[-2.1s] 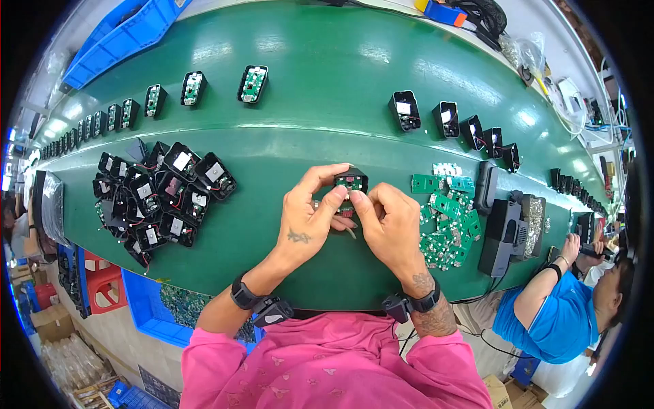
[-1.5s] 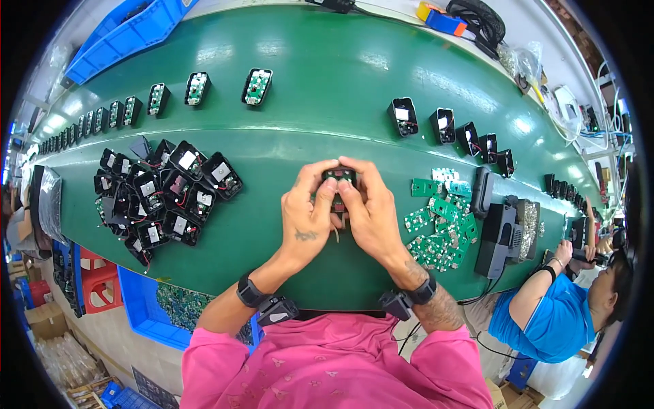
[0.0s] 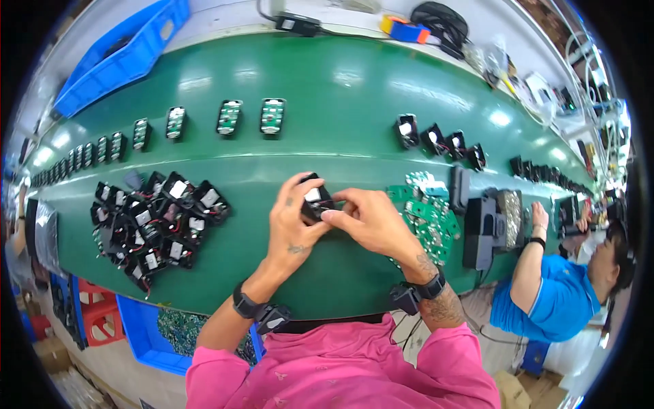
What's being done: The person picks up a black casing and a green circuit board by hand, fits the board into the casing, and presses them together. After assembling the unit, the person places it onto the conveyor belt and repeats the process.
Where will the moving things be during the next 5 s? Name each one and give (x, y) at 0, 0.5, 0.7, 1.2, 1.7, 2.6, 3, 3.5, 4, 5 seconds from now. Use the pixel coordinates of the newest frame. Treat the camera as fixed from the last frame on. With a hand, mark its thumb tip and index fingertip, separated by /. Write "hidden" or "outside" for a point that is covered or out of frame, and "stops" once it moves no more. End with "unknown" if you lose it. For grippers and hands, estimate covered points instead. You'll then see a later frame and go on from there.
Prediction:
black plastic casing: (315, 197) (320, 199) (320, 198) (312, 190) (313, 191) (328, 197) (335, 204) (335, 205) (326, 199) (327, 197)
green circuit board: hidden (399, 195) (402, 191) (358, 228) (340, 212) (335, 205) (338, 209) (333, 211) stops
left hand: (332, 218)/(318, 183) (337, 220)/(336, 210) (338, 217)/(334, 208) (330, 208)/(323, 207) (325, 213)/(321, 210) (332, 216)/(322, 178) (333, 219)/(329, 185) (335, 219)/(329, 186) (329, 216)/(320, 183) (325, 218)/(329, 189)
right hand: (331, 217)/(337, 203) (402, 196)/(396, 171) (404, 203)/(396, 184) (370, 215)/(363, 208) (350, 201)/(352, 209) (349, 202)/(349, 202) (335, 225)/(332, 216) (339, 215)/(343, 212) (346, 208)/(350, 207) (339, 217)/(341, 216)

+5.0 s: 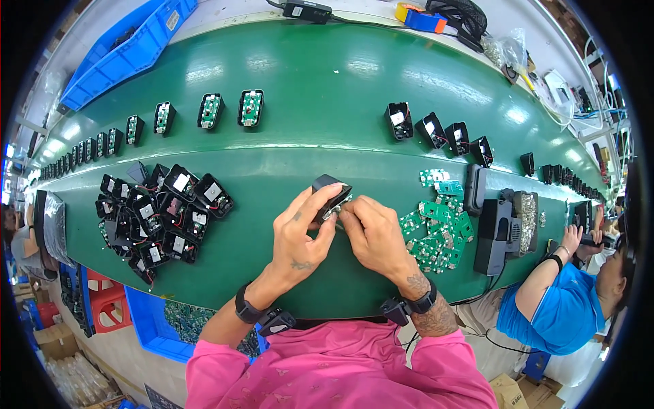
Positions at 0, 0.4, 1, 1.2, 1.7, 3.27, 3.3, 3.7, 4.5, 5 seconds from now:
black plastic casing: (330, 195) (330, 199) (338, 202) (341, 203) (343, 207) (268, 106) (266, 105) (255, 106) stops
black plastic casing: (399, 121) (399, 121) (399, 121) (399, 121) (399, 121) (399, 121) (399, 121) (384, 115) (330, 203) (337, 204)
green circuit board: (336, 207) (334, 211) (337, 226) (337, 224) (343, 210) (268, 105) (266, 104) (255, 105) stops
left hand: (330, 215)/(334, 185) (336, 214)/(324, 170) (335, 218)/(342, 186) (325, 213)/(338, 184) (335, 210)/(334, 180) (281, 168)/(298, 176) (281, 169)/(298, 179) (329, 185)/(323, 180) (340, 220)/(342, 193) (343, 209)/(344, 207)
right hand: (345, 214)/(347, 214) (348, 208)/(349, 211) (345, 220)/(352, 231) (343, 223)/(351, 229) (348, 212)/(354, 218) (276, 101)/(286, 92) (273, 101)/(285, 93) (375, 112)/(399, 89) (417, 209)/(413, 194) (455, 194)/(455, 188)

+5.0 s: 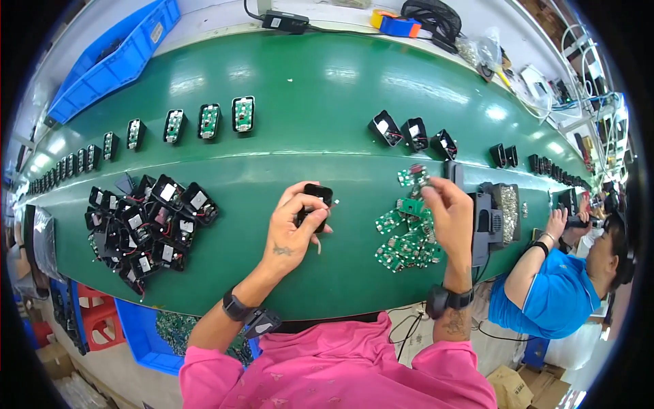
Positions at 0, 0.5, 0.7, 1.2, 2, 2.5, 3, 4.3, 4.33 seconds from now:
black plastic casing: (316, 206) (319, 212) (320, 211) (326, 207) (321, 214) (320, 203) (323, 202) (304, 184) (303, 186)
green circuit board: (419, 181) (337, 215) (341, 215) (330, 211) (324, 214) (322, 207) (323, 213) (311, 193) (309, 194)
left hand: (322, 211)/(323, 209) (325, 217)/(326, 215) (324, 216)/(326, 214) (326, 222)/(317, 181) (321, 221)/(317, 194) (319, 215)/(315, 180) (320, 220)/(324, 186) (314, 209)/(298, 165) (312, 209)/(298, 166)
right hand: (431, 189)/(431, 184) (347, 214)/(344, 210) (350, 214)/(348, 210) (341, 211)/(345, 205) (336, 215)/(332, 208) (336, 216)/(337, 210) (337, 221)/(339, 220) (319, 181)/(323, 180) (321, 183)/(325, 181)

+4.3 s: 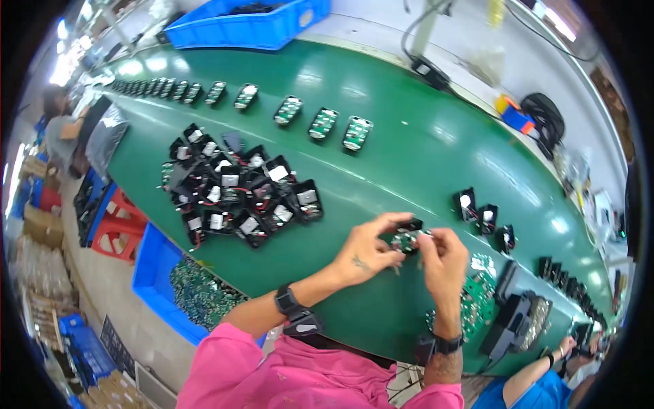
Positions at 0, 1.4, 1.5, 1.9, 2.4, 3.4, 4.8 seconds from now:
black plastic casing: (409, 232) (405, 238) (405, 239) (407, 239) (397, 243) (394, 205) hidden
black plastic casing: (466, 204) (466, 204) (466, 204) (466, 204) (466, 204) (466, 204) (423, 248)
green circuit board: (407, 240) (401, 251) (401, 251) (405, 244) (397, 244) (393, 203) hidden
left hand: (405, 255)/(409, 213) (386, 247)/(404, 215) (385, 247)/(406, 217) (390, 246)/(409, 217) (396, 237)/(399, 220) (378, 206)/(373, 187) (400, 241)/(408, 223)
right hand: (420, 236)/(423, 235) (411, 251)/(410, 262) (408, 251)/(409, 260) (410, 244)/(409, 255) (406, 244)/(412, 230) (400, 200)/(402, 181) (416, 264)/(422, 248)

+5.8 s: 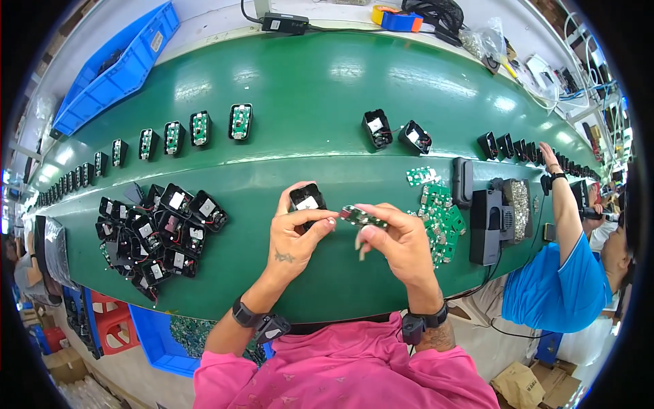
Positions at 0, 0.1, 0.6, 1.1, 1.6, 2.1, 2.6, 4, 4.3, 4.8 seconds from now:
black plastic casing: (308, 207) (308, 207) (314, 208) (328, 207) (325, 210) (316, 201) (316, 202) (318, 208) (307, 201) (323, 202)
green circuit board: (364, 218) (349, 231) (338, 227) (336, 214) (326, 213) (322, 207) (324, 211) (323, 214) (318, 203) (334, 212)
left hand: (331, 223)/(334, 215) (329, 222)/(332, 215) (330, 229)/(332, 217) (337, 230)/(324, 182) (327, 216)/(323, 186) (318, 217)/(310, 181) (318, 219)/(315, 181) (316, 223)/(322, 190) (315, 216)/(303, 181) (326, 226)/(318, 186)
right hand: (363, 229)/(358, 209) (357, 236)/(347, 213) (348, 227)/(346, 207) (344, 219)/(345, 199) (331, 217)/(325, 206) (337, 212)/(339, 211) (335, 221)/(338, 223) (331, 221)/(335, 223) (339, 205)/(346, 202) (338, 218)/(341, 217)

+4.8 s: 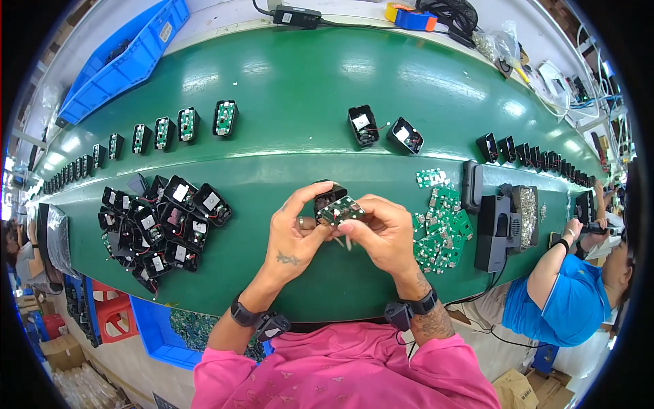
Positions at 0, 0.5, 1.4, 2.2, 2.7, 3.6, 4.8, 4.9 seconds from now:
black plastic casing: (330, 200) (327, 201) (333, 212) (289, 195) (280, 187) (289, 190) (268, 176) (268, 174)
green circuit board: (340, 212) (335, 227) (333, 215) (289, 196) (279, 186) (284, 190) (266, 175) (267, 175)
left hand: (332, 225)/(325, 184) (324, 221)/(328, 189) (327, 209)/(330, 190) (281, 185)/(282, 172) (268, 180)/(268, 169) (275, 178)/(288, 171) (252, 175)/(243, 151) (253, 176)/(244, 151)
right hand: (344, 217)/(348, 217) (337, 226)/(349, 237) (341, 211)/(352, 221) (295, 187)/(290, 165) (290, 196)/(284, 158) (297, 210)/(289, 169) (269, 170)/(262, 149) (271, 169)/(265, 148)

